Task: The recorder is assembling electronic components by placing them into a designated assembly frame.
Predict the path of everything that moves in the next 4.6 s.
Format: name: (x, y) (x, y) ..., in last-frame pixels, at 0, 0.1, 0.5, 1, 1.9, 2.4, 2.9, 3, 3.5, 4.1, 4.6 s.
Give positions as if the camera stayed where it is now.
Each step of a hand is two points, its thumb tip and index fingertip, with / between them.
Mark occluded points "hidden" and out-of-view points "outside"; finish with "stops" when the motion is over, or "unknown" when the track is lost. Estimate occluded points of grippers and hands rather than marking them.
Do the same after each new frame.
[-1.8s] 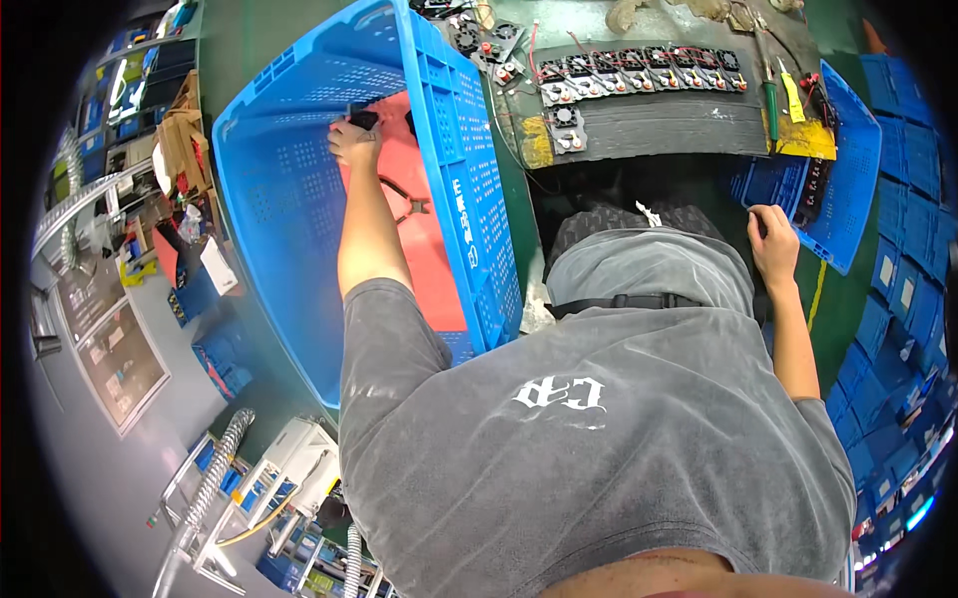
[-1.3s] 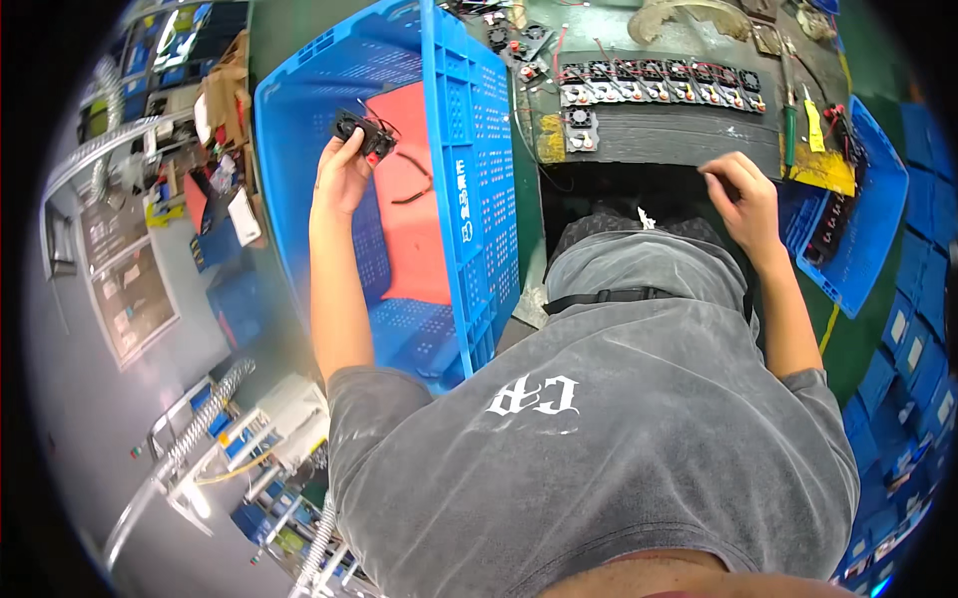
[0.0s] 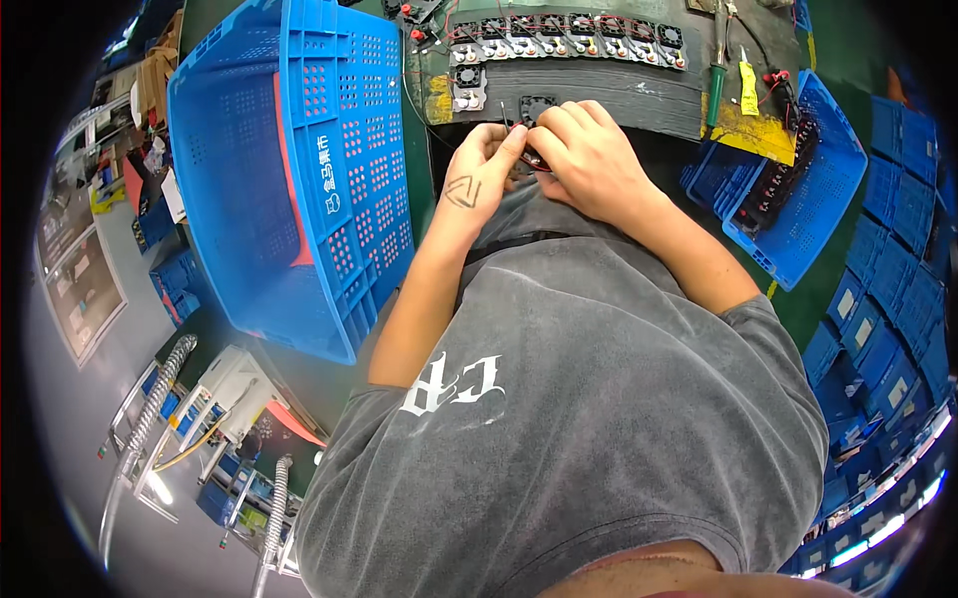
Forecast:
black fan module with red wires: (536, 121) (539, 118) (528, 113) (519, 90) (506, 83) (506, 83) (503, 84) stops
left hand: (523, 129)/(518, 137) (522, 134)/(519, 138) (514, 132)/(511, 137) (445, 86)/(440, 90) (438, 70)/(435, 76) (442, 67)/(442, 73) (438, 66)/(443, 72) (438, 65)/(443, 72) (444, 68)/(414, 69) (167, 43)/(180, 57) (337, 106)/(327, 98)
right hand: (548, 174)/(536, 139) (548, 168)/(537, 136) (542, 154)/(532, 134) (525, 127)/(517, 99) (510, 110)/(498, 87) (507, 109)/(497, 88) (505, 110)/(495, 91) (505, 110)/(496, 91) (511, 109)/(496, 87) (606, 94)/(603, 82) (612, 136)/(610, 129)

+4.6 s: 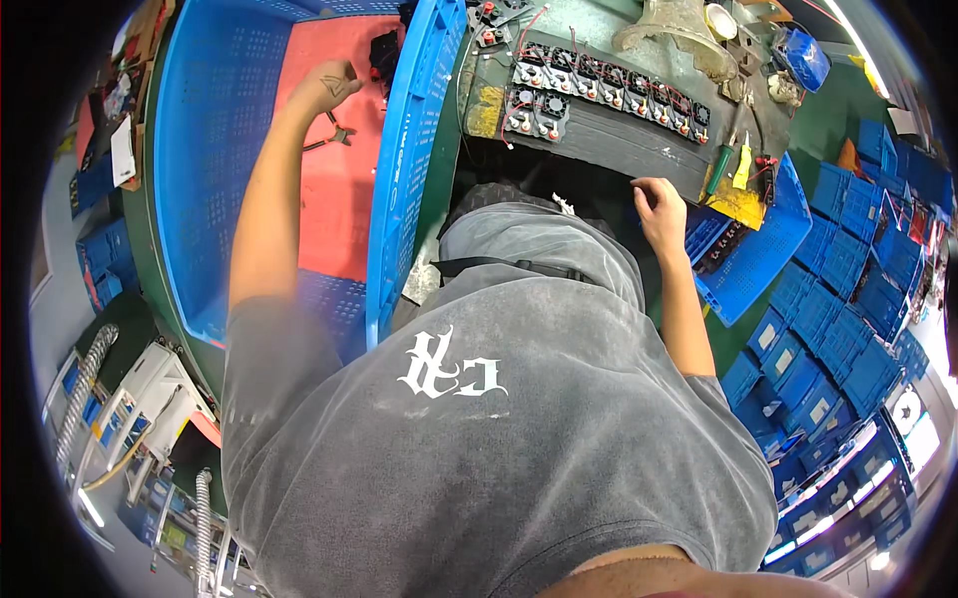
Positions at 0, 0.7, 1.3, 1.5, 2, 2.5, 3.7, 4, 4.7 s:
black fan module with red wires: hidden (390, 56) (305, 71) (587, 203) (640, 203) (605, 135) (582, 123) stops
left hand: (360, 81)/(347, 69) (394, 52)/(390, 54) (287, 80)/(264, 48) (549, 204)/(535, 137) (624, 194)/(613, 160) (566, 111)/(565, 99) (511, 88)/(506, 83) (510, 83)/(504, 80) (515, 130)/(492, 123)
right hand: (638, 191)/(637, 184) (624, 182)/(623, 175) (630, 159)/(624, 146) (634, 231)/(599, 170) (641, 234)/(639, 194) (588, 168)/(597, 141) (577, 149)/(581, 125) (562, 147)/(569, 121) (553, 142)/(555, 119)

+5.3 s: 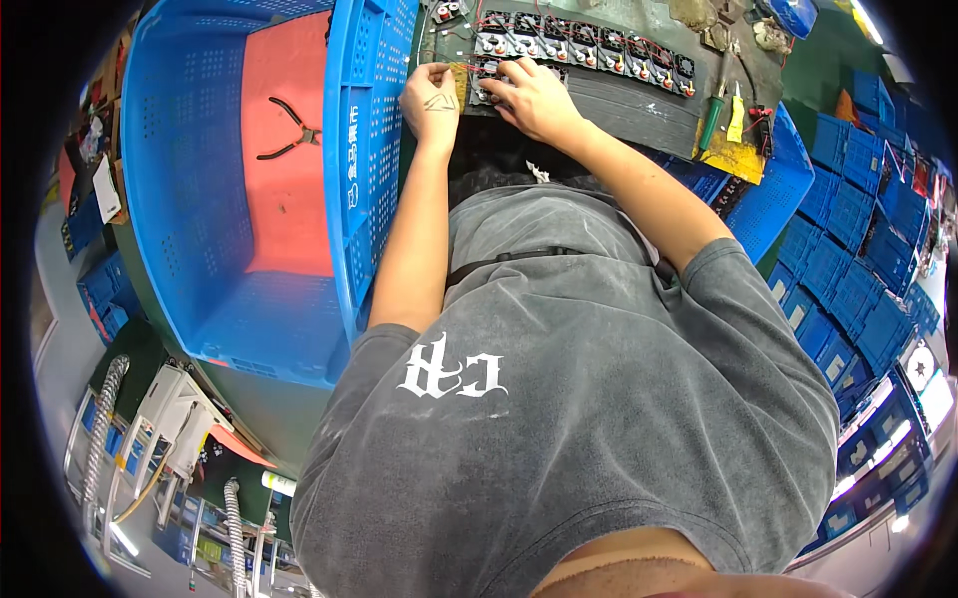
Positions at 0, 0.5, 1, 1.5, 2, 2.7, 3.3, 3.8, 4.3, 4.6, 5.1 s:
left hand: (448, 70)/(443, 68) (453, 62)/(448, 60) (458, 59)/(451, 59) (460, 68)/(453, 68) (461, 70)/(457, 68) (448, 73)/(431, 64) (452, 268)/(458, 232) (280, 58)/(259, 47) (348, 24)/(330, 22) (343, 33)/(335, 35) (331, 49)/(330, 56)
right hand: (499, 106)/(486, 83) (465, 78)/(482, 70) (467, 81)/(480, 74) (469, 77)/(483, 73) (468, 79)/(482, 72) (465, 80)/(477, 71) (614, 121)/(615, 120) (635, 130)/(635, 128) (558, 127)/(557, 92) (530, 113)/(523, 81) (550, 111)/(543, 85)

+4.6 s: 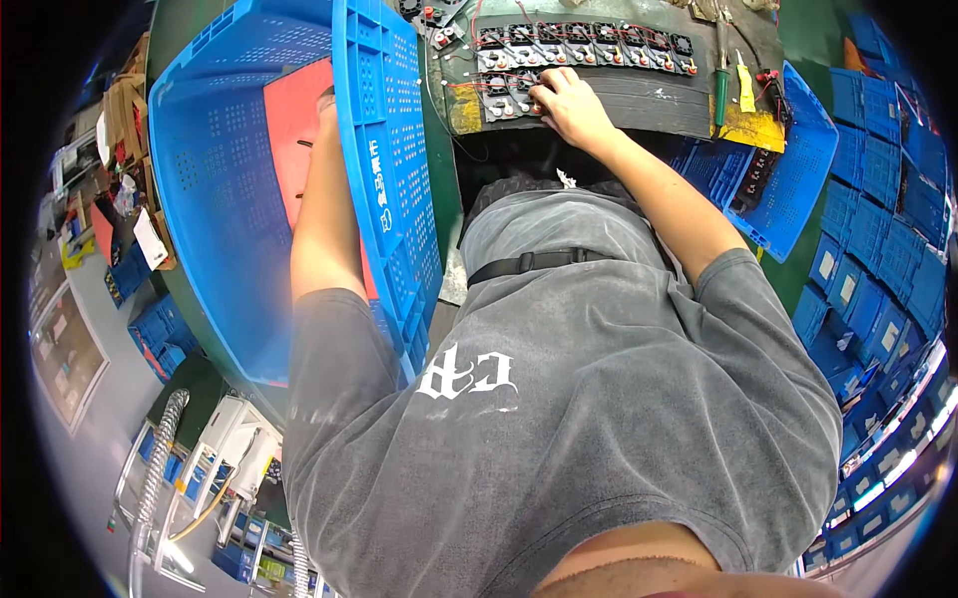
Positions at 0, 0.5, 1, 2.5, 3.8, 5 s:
black fan module with red wires: hidden (338, 72) (266, 125) (696, 128) (626, 99) (588, 95)
left hand: (354, 71)/(348, 74) (346, 88)/(347, 95) (257, 138)/(265, 137) (666, 154)/(691, 145) (575, 125)/(567, 108) (524, 90)/(525, 81)
right hand: (546, 120)/(531, 90) (565, 114)/(551, 91) (547, 114)/(532, 91) (717, 138)/(717, 117) (626, 134)/(625, 109) (585, 124)/(579, 101)

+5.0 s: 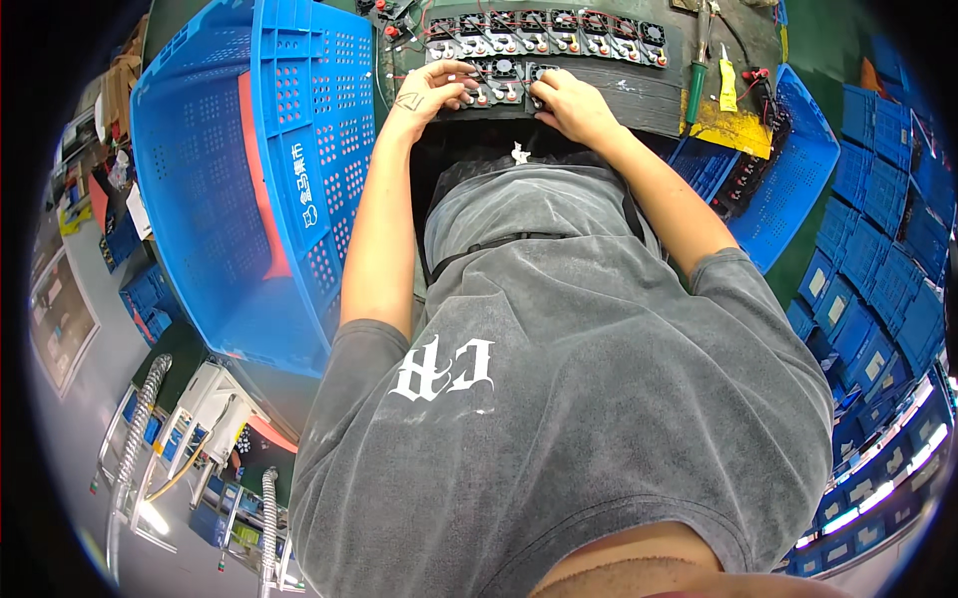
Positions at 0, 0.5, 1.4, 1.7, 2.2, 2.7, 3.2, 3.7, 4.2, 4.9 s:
left hand: (469, 81)/(475, 71) (454, 68)/(454, 61) (460, 67)/(451, 63) (465, 70)/(463, 63) (463, 68)/(464, 62) (461, 75)/(456, 65) (424, 119)/(420, 105) (403, 178)/(399, 158) (169, 222)/(162, 201) (354, 123)/(337, 88)
right hand: (541, 115)/(534, 91) (532, 105)/(526, 82) (490, 85)/(496, 74) (486, 86)/(495, 76) (489, 87)/(496, 77) (494, 79)/(500, 68) (551, 105)/(542, 75) (546, 102)/(531, 80) (567, 97)/(561, 72) (604, 152)/(604, 136)

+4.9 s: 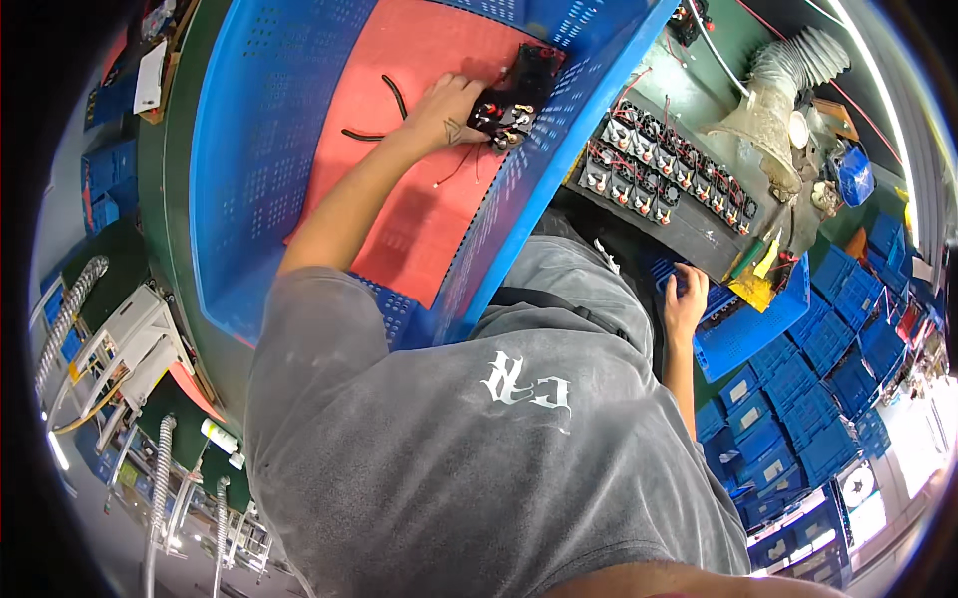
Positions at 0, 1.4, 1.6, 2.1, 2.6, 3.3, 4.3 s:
black fan module with red wires: (494, 114) (676, 327) (690, 280) (685, 224) (674, 209) (671, 206) (681, 212)
left hand: (482, 134)/(485, 85) (658, 342)/(719, 298) (666, 293)/(668, 263) (644, 187)/(640, 176) (631, 163)/(624, 155) (629, 160)/(622, 153) (606, 288)/(631, 279)
right hand: (673, 277)/(679, 265) (684, 366)/(687, 355) (688, 317)/(699, 299) (667, 246)/(679, 232) (658, 227)/(670, 213) stops

